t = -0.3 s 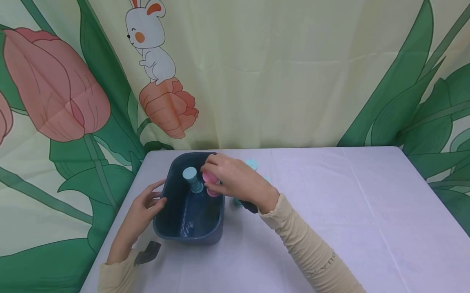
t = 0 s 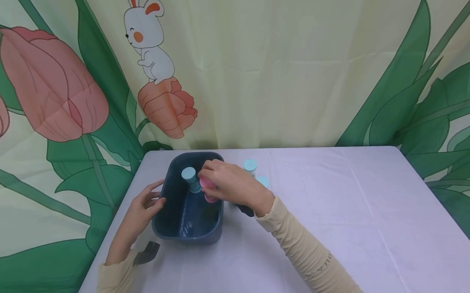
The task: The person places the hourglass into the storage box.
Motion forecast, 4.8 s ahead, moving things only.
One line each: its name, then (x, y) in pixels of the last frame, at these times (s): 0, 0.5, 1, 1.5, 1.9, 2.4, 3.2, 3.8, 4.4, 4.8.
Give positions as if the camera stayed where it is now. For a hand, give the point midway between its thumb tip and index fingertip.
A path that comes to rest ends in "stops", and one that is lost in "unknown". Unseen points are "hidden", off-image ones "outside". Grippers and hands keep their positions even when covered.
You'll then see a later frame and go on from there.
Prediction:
right hand: (205, 187) (204, 188) (205, 189) (205, 191) (205, 192) (204, 190) (217, 185) (232, 183) (248, 185) (256, 188)

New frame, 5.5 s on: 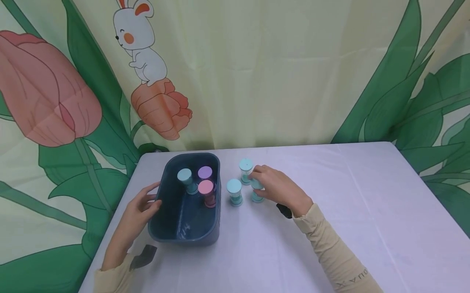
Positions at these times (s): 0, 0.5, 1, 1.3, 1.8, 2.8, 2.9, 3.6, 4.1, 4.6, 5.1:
teal hourglass: (257, 190) (256, 183) (254, 177) (251, 173) (238, 168) (215, 166) (212, 166) (199, 170) (188, 176) (183, 179) (184, 185)
right hand: (255, 187) (254, 180) (253, 172) (249, 168) (236, 163) (213, 160) (209, 160) (195, 165) (185, 170) (177, 174) (176, 182)

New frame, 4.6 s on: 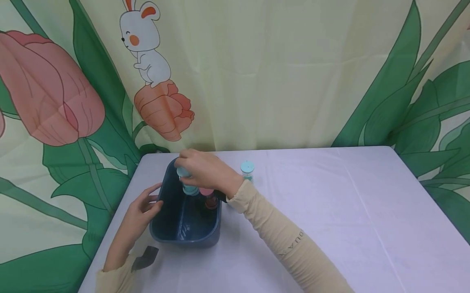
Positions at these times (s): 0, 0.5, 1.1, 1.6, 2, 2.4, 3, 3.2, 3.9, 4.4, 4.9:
teal hourglass: (187, 180) (187, 186) (188, 194) (188, 194) (188, 196) stops
right hand: (180, 175) (178, 183) (179, 190) (180, 192) (180, 193) (180, 193) (185, 185) (189, 183) (211, 174) (225, 169) (238, 168)

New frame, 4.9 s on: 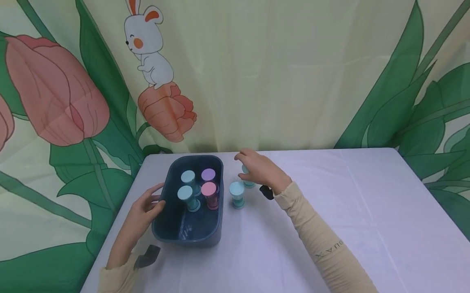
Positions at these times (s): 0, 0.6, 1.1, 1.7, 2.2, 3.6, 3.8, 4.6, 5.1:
teal hourglass: (248, 176) (249, 175) (248, 175) (246, 168) (244, 164) (225, 166) (223, 169) (212, 177) (208, 185)
right hand: (240, 169) (247, 171) (247, 171) (245, 163) (243, 159) (224, 160) (221, 163) (209, 172) (205, 180)

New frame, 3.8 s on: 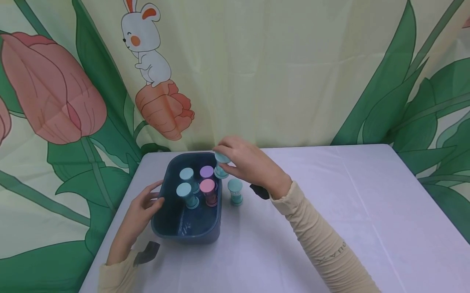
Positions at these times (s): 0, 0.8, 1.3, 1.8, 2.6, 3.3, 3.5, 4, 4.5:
teal hourglass: (222, 165) (211, 173) (207, 181) (205, 190) (206, 203) (207, 209) stops
right hand: (219, 160) (208, 169) (204, 177) (201, 187) (202, 201) (202, 208) stops

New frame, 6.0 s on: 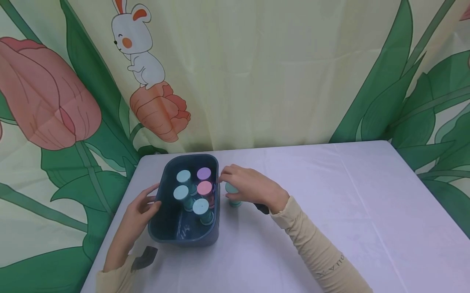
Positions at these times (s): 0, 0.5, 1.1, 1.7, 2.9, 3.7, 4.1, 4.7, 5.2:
teal hourglass: (233, 194) (233, 194) (232, 192) (233, 191) (225, 184) (218, 179) (206, 182) (186, 187) (176, 193)
right hand: (225, 191) (229, 192) (231, 192) (230, 188) (225, 178) (218, 172) (209, 172) (193, 178) (185, 184)

